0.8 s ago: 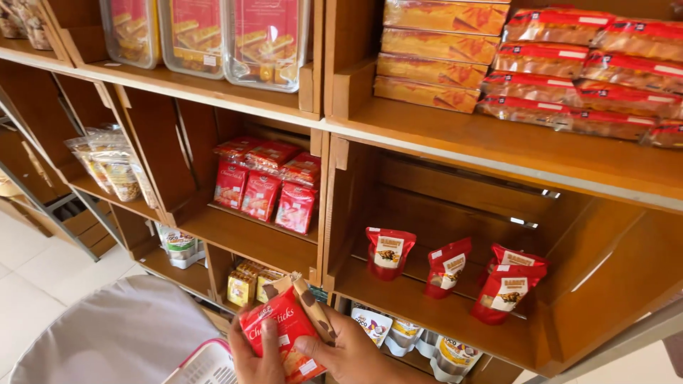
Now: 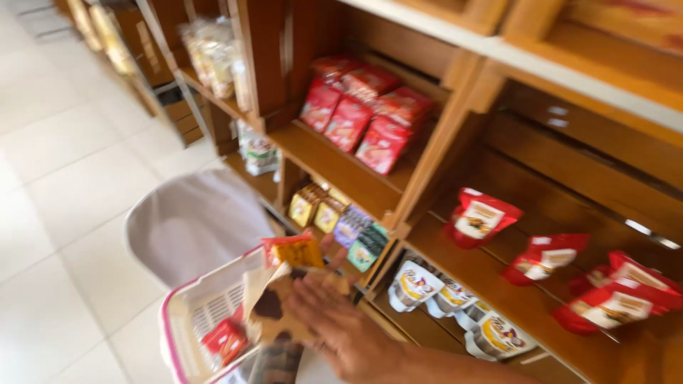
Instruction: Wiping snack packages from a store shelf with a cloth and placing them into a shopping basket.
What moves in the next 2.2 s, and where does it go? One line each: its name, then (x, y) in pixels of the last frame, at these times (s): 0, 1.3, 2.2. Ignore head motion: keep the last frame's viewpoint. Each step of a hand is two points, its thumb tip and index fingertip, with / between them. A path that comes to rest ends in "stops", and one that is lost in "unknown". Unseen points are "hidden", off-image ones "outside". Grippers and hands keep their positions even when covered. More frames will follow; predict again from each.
red cheese sticks snack package: (292, 254) (263, 328) (255, 309)
tan cloth with brown spots: (283, 304) (294, 320) (298, 318)
left hand: (274, 280)/(310, 254) (263, 330)/(260, 331) (280, 323)/(273, 321)
right hand: (307, 337)/(292, 294) (297, 313)/(294, 315) (299, 311)/(295, 311)

